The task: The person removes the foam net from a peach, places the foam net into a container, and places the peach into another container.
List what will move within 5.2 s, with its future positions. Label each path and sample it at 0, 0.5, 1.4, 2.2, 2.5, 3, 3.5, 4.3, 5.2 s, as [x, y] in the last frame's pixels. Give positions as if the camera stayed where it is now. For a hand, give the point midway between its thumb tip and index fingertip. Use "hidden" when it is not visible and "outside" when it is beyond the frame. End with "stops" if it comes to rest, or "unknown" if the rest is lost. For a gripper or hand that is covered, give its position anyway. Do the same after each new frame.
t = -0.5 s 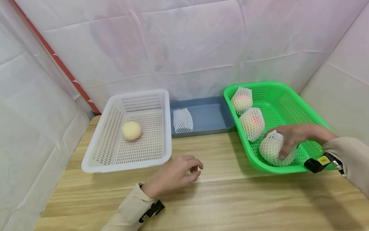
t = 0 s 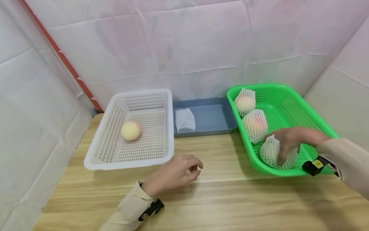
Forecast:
pink and cream peach: [276, 153] [274, 149] [272, 141] [258, 128] [252, 125] [236, 129] [226, 132] [216, 134] [203, 134]
white foam net: [278, 152] [277, 148] [274, 139] [264, 127] [259, 124] [244, 130] [233, 132] [223, 137] [212, 136]
left hand: [207, 172] [207, 173] [212, 178] [214, 168] [218, 154] [216, 136] [209, 135] [210, 139] [204, 136]
right hand: [279, 152] [276, 149] [276, 141] [266, 129] [260, 124] [245, 129] [234, 132] [224, 132] [217, 131]

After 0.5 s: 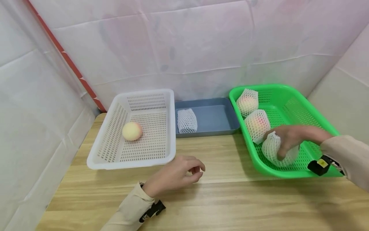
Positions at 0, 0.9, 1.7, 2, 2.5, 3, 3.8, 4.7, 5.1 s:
pink and cream peach: [277, 150] [275, 142] [261, 129] [254, 125] [238, 130] [228, 132] [218, 135] [205, 135] [200, 133]
white foam net: [280, 150] [277, 140] [266, 127] [261, 125] [247, 130] [235, 133] [225, 137] [214, 136] [211, 134]
left hand: [208, 174] [213, 178] [215, 169] [220, 155] [218, 136] [211, 136] [211, 140] [206, 136] [203, 135]
right hand: [279, 150] [279, 142] [269, 130] [262, 125] [247, 130] [237, 133] [226, 133] [219, 131] [222, 132]

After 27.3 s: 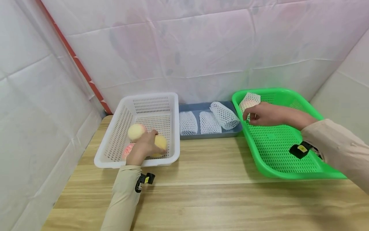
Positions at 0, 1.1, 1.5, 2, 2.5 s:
left hand: [166, 144] [241, 142] [263, 155] [264, 157] unknown
right hand: [255, 123] [275, 125] [269, 124] [266, 122] unknown

